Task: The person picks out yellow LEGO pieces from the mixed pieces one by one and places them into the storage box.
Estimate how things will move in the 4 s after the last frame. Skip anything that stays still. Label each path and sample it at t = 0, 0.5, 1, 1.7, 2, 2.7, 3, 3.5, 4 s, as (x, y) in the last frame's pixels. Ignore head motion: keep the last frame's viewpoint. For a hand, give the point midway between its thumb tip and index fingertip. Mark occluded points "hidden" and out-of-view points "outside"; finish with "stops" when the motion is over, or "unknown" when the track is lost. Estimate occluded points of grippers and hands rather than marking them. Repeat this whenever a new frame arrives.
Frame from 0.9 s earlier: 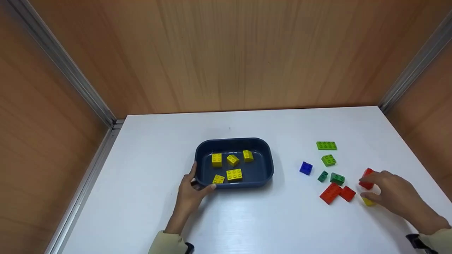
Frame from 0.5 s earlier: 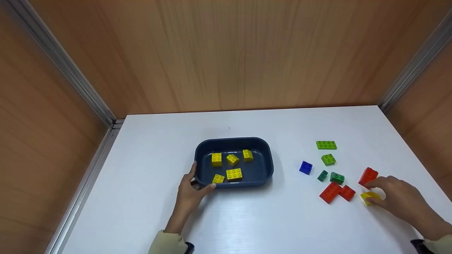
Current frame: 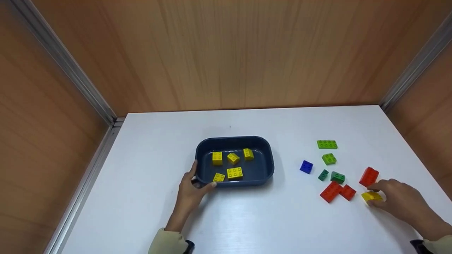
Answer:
yellow LEGO brick: (371, 197) (370, 195) (366, 183) (340, 166) (330, 162) (309, 158) (300, 155) (282, 153) hidden
right hand: (367, 198) (367, 198) (362, 188) (336, 171) (326, 167) (306, 161) (298, 159) (278, 157) unknown

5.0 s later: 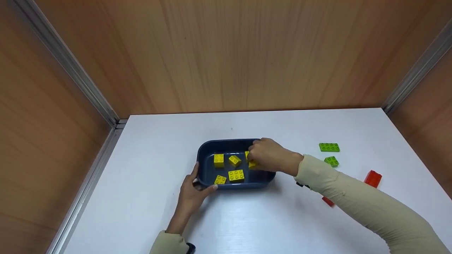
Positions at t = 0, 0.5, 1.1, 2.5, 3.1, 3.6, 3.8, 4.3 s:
right hand: (248, 166) (244, 167) (242, 170) (246, 168) (260, 156) (274, 152) (278, 152) unknown

